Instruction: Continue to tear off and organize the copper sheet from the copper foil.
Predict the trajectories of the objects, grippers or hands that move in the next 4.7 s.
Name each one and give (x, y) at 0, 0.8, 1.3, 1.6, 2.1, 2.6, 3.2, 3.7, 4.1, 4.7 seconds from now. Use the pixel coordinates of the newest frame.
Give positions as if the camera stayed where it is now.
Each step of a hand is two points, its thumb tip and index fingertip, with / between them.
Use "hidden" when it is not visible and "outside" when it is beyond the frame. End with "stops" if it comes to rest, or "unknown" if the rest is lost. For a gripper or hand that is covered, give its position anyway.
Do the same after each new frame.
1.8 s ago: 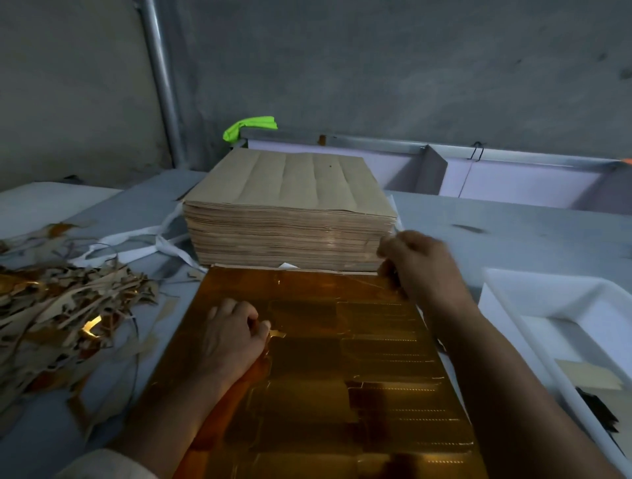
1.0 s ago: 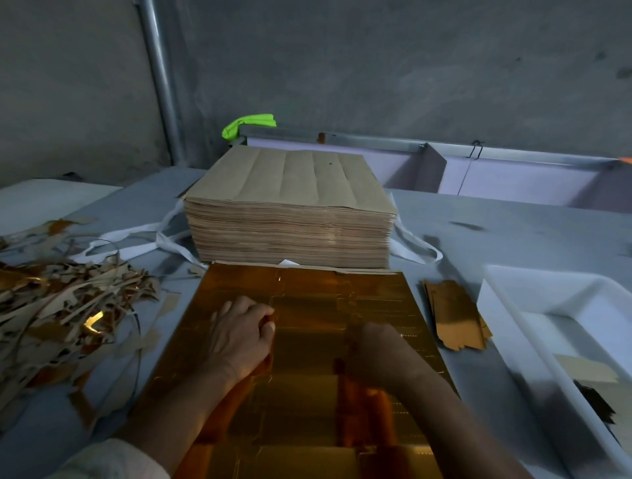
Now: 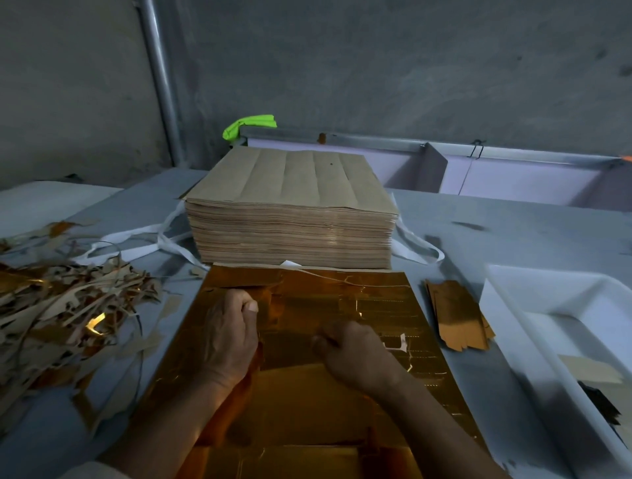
small die-cut copper foil piece: (306, 395) (321, 399) (346, 400) (357, 378) (356, 347) (356, 348) (352, 348) (361, 330) (374, 314) (381, 306)
left hand: (252, 302)/(254, 309) (272, 310)/(265, 314) (276, 315)/(266, 314) (277, 316)/(268, 313) (271, 305)/(270, 318) (326, 311)/(337, 299) (323, 305)/(330, 314) (314, 298)/(323, 308) (322, 294)/(334, 286) (367, 309)/(365, 312)
right hand: (310, 334)/(309, 346) (329, 359)/(338, 376) (350, 354)/(361, 360) (371, 344)/(383, 347) (376, 317)/(386, 336) (377, 318)/(388, 338) (376, 321)/(387, 341) (393, 316)/(400, 335) (407, 306)/(401, 323) (412, 305)/(401, 319)

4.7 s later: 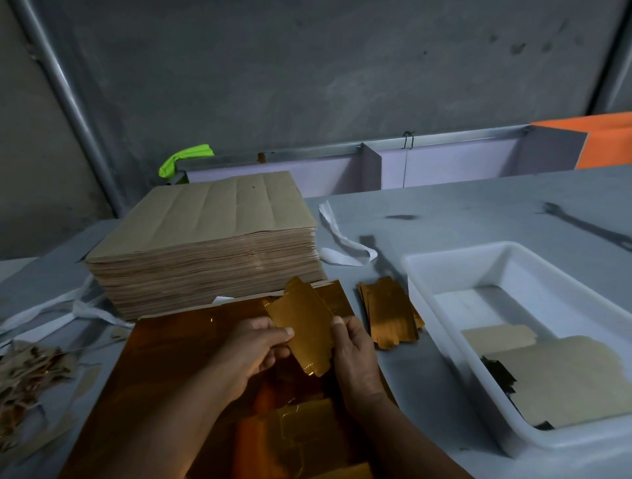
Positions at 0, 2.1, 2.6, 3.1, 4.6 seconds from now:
small die-cut copper foil piece: (304, 326) (395, 303) (396, 302) (385, 307) (385, 307)
left hand: (290, 333)/(290, 335) (409, 339)/(386, 290) (413, 326)/(382, 282) (353, 299)/(337, 270) (227, 344)/(186, 322)

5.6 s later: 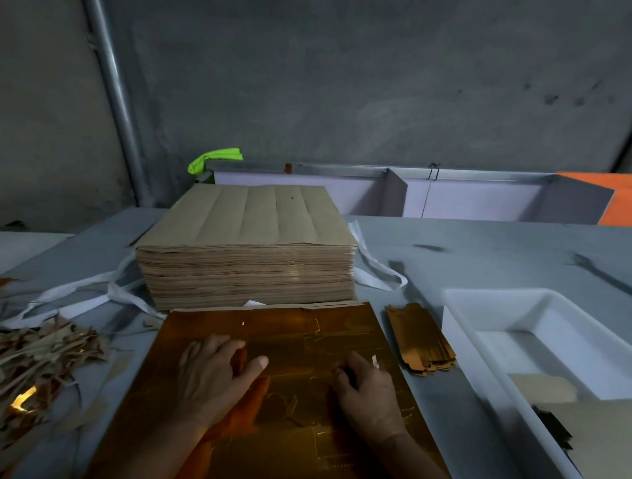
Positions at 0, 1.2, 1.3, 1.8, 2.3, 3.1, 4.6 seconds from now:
small die-cut copper foil piece: hidden hidden hidden hidden hidden (275, 335) (274, 349)
left hand: (263, 356)/(245, 335) (250, 350)/(247, 347) (251, 352)/(246, 354) (247, 350)/(241, 362) (249, 344)/(216, 324) (255, 347)/(220, 324) (173, 336)/(161, 328)
right hand: (335, 366)/(331, 375) (330, 373)/(330, 382) (331, 373)/(331, 382) (324, 377)/(323, 381) (309, 366)/(311, 366) (312, 327)/(316, 319) (344, 326)/(343, 326)

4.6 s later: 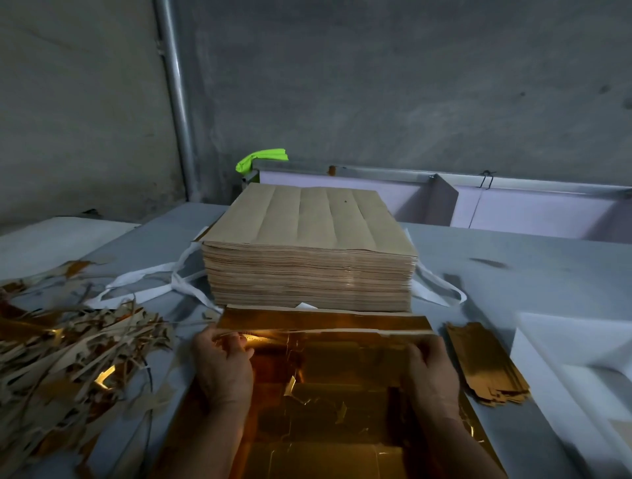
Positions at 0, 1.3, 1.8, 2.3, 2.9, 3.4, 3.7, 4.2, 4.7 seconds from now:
small die-cut copper foil piece: (331, 356) (267, 331) (275, 329) (298, 344) (332, 369) (335, 345) (326, 348) (316, 339) (306, 328)
left hand: (233, 331)/(222, 322) (223, 327)/(221, 323) (230, 326)/(228, 324) (233, 327)/(234, 329) (244, 328)/(238, 328) (293, 331)/(299, 358) (296, 347)/(298, 358) (284, 337)/(290, 346) (276, 331)/(283, 339)
right hand: (405, 340)/(404, 341) (295, 316)/(295, 322) (306, 329)/(302, 338) (332, 336)/(328, 341) (367, 358)/(362, 362) (373, 345)/(367, 350) (364, 344)/(359, 352) (366, 345)/(359, 353) (357, 338)/(355, 337)

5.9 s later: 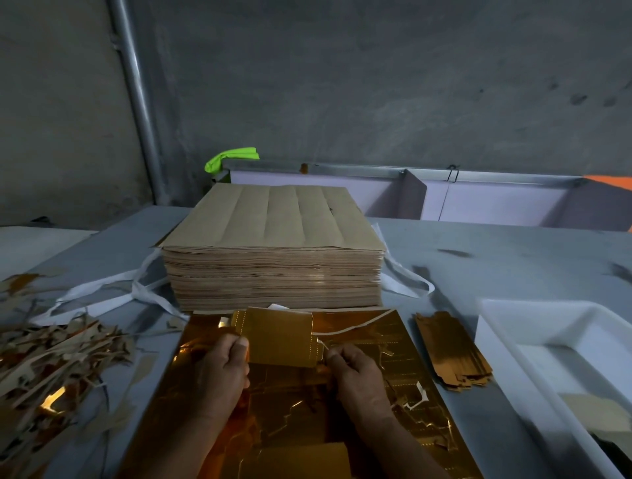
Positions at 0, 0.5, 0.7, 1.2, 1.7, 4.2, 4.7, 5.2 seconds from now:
small die-cut copper foil piece: (278, 338) (281, 345) (282, 345) (282, 343) (288, 342) hidden (451, 350) (451, 350)
right hand: (329, 349)/(322, 360) (341, 339)/(334, 341) (329, 347)/(324, 362) (346, 345)/(337, 351) (330, 349)/(324, 359) unknown

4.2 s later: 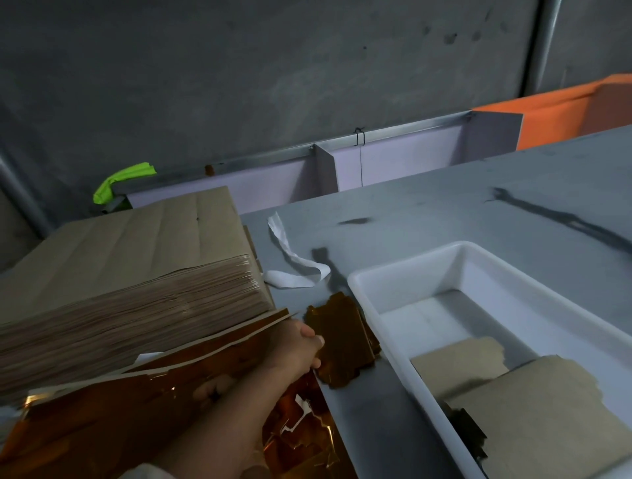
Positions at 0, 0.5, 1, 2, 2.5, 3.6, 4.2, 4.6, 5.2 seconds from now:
small die-cut copper foil piece: hidden hidden hidden (131, 445) (126, 446) (114, 442) (118, 443) (118, 445) (127, 427)
large perforated copper foil sheet: (168, 420) (168, 420) (168, 420) (183, 464) (173, 473) (193, 468) stops

